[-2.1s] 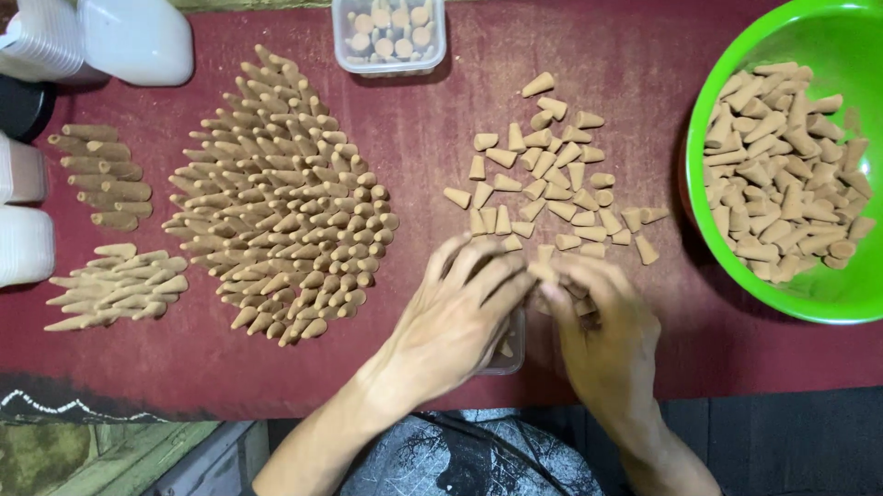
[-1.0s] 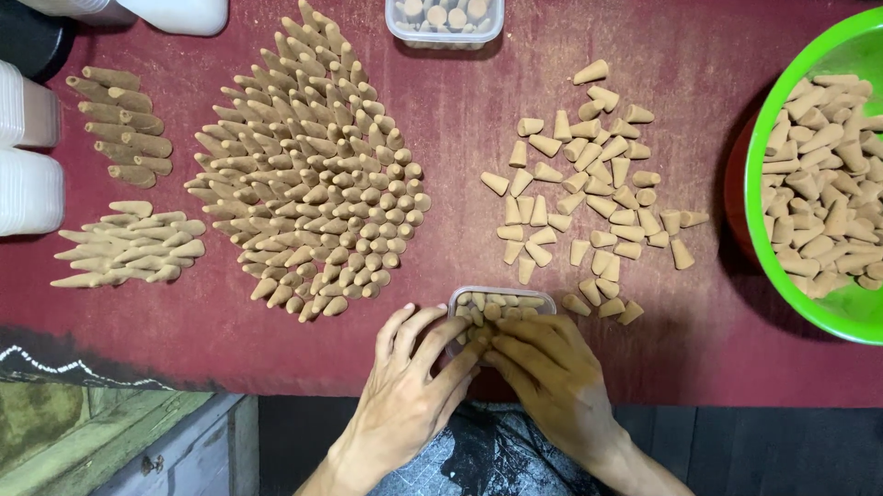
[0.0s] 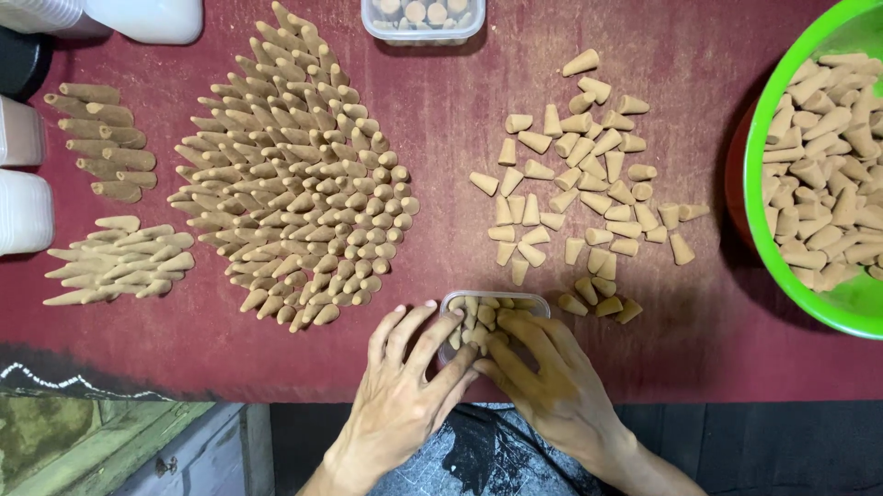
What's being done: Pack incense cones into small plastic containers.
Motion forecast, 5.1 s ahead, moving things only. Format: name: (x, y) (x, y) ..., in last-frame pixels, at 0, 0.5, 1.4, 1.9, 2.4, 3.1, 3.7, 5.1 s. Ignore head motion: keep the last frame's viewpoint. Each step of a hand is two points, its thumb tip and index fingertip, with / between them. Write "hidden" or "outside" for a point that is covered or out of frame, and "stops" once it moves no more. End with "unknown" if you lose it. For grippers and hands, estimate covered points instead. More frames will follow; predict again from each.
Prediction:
tan incense cone: hidden hidden hidden hidden hidden hidden (557, 264) (459, 300)
left hand: (476, 371)/(473, 346) (491, 382)/(483, 340) (623, 293)/(617, 235) (630, 225)/(640, 171) (607, 176)/(618, 168) (603, 168)/(617, 164) (573, 285)/(569, 251) (465, 331)/(462, 323)
right hand: (478, 366)/(487, 341) (490, 371)/(495, 344) (671, 272)/(693, 246) (650, 260)/(668, 235) (619, 227)/(646, 188) (632, 221)/(659, 189) (568, 283)/(577, 266) (470, 324)/(467, 306)

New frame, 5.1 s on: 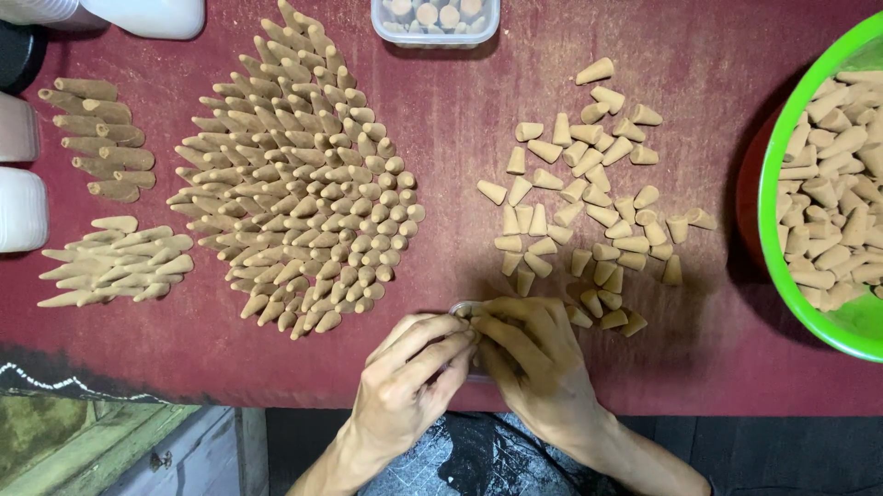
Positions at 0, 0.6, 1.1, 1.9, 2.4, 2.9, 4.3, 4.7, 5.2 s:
tan incense cone: hidden hidden hidden (550, 251) (545, 251) (551, 260) (455, 353) (460, 356) (467, 357)
left hand: (472, 347)/(469, 339) (469, 346)/(465, 333) (466, 349)/(462, 325) (545, 277)/(533, 233) (560, 271)/(540, 227) (532, 322)/(540, 278) (456, 402)/(460, 363) (458, 395)/(464, 358) (456, 394)/(468, 357)
right hand: (476, 338)/(474, 321) (474, 352)/(473, 328) (475, 354)/(475, 329) (548, 248)/(558, 229) (543, 242)/(557, 226) (554, 279)/(554, 254) (469, 367)/(467, 357) (473, 380)/(473, 361) (476, 387)/(477, 359)

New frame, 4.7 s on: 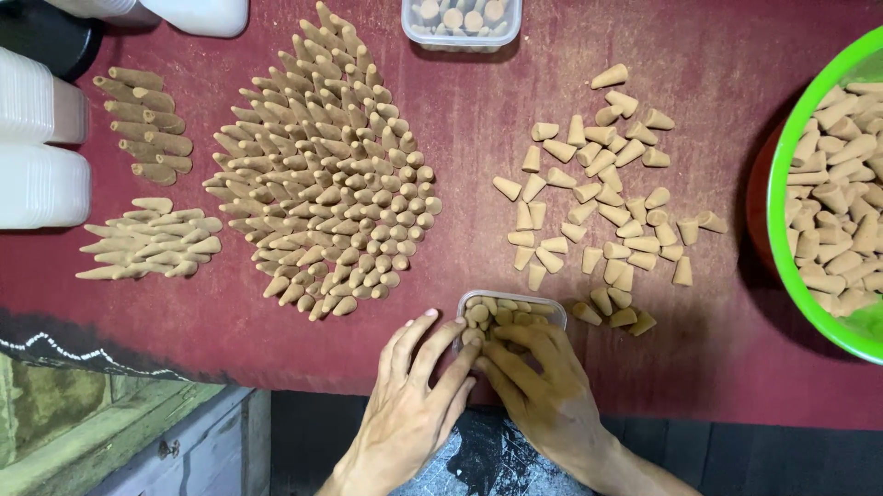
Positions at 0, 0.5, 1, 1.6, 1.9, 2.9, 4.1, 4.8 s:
clear plastic container: (509, 329) (509, 329) (509, 329) (509, 333) (493, 335) (444, 333) stops
left hand: (468, 379)/(475, 342) (466, 378)/(479, 341) (462, 377)/(477, 341) (494, 391)/(440, 295) (475, 373)/(436, 299) (433, 369)/(418, 328) (448, 368)/(411, 335) (442, 362)/(390, 333)
right hand: (483, 363)/(484, 344) (486, 370)/(487, 343) (486, 367)/(488, 342) (516, 372)/(552, 309) (512, 367)/(531, 304) (459, 360)/(431, 314) (470, 353)/(441, 311) (470, 355)/(453, 297)

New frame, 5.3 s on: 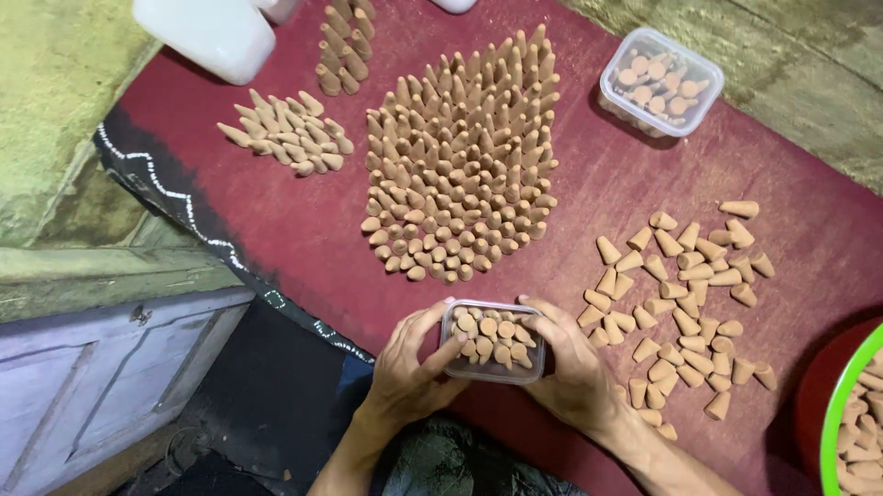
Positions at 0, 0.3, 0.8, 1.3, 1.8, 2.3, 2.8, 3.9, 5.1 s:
clear plastic container: (493, 340) (492, 349) (494, 357) (497, 361) (500, 362) (498, 356) (493, 353) (531, 349) (506, 297)
left hand: (475, 366)/(461, 336) (464, 359)/(462, 348) (460, 350)/(460, 350) (472, 356)/(473, 351) (467, 354)/(470, 352) (466, 362)/(472, 359) (466, 367)/(475, 364) (344, 297)/(325, 278) outside
right hand: (504, 362)/(529, 316) (502, 362)/(515, 340) (508, 370)/(492, 357) (495, 366)/(494, 359) (499, 368)/(499, 366) (498, 368)/(491, 368) (499, 370)/(488, 365) (403, 340)/(417, 310) (149, 40)/(154, 5)

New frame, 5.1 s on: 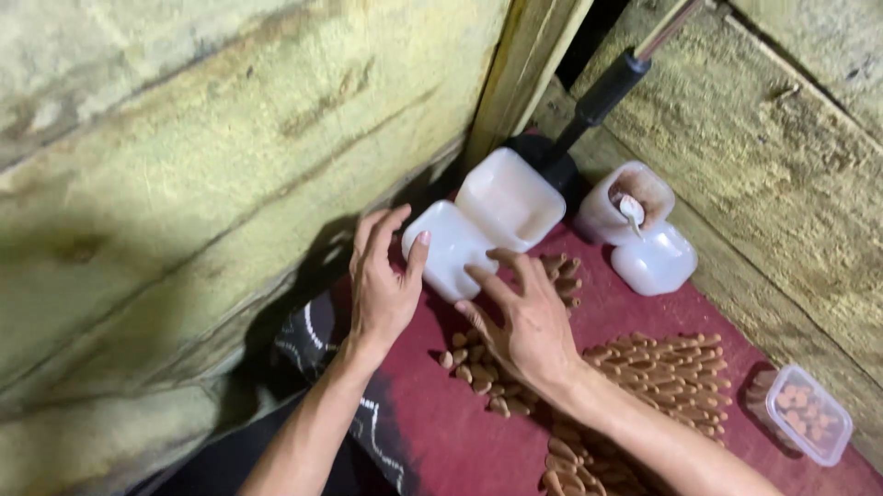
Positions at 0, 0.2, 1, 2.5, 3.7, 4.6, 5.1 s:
clear plastic container: (600, 493) (600, 493) (600, 493) (600, 493) outside outside outside
clear plastic lid: (450, 249) (452, 253) (459, 251) outside outside outside outside
left hand: (424, 234)/(407, 208) (428, 238)/(418, 218) (417, 240)/(416, 217) outside outside outside outside
right hand: (461, 303)/(472, 274) (458, 303)/(474, 269) (461, 305)/(481, 275) outside outside outside outside

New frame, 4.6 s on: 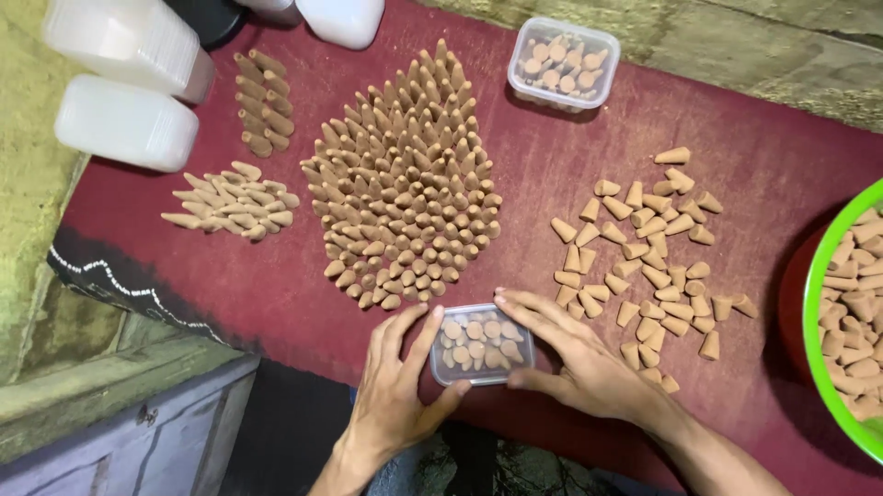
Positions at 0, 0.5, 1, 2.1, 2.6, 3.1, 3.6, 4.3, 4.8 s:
clear plastic container: (481, 346) (491, 343) (487, 343) (600, 57) (597, 18) (598, 13) (604, 11) (590, 23) (579, 5)
clear plastic lid: (481, 343) (491, 339) (489, 339) (605, 44) (601, 5) (602, 1) outside (595, 9) outside
left hand: (466, 383)/(437, 313) (521, 389)/(505, 313) (502, 379)/(483, 319) (548, 105)/(542, 19) (544, 80)/outside (540, 78)/outside (558, 73)/outside (530, 89)/(521, 3) (437, 211)/(433, 170)
right hand: (510, 379)/(498, 300) (530, 337)/(511, 303) (517, 392)/(509, 303) (599, 126)/(655, 20) (591, 95)/outside (591, 90)/outside (593, 89)/outside (582, 96)/(652, 9) (515, 209)/(513, 187)

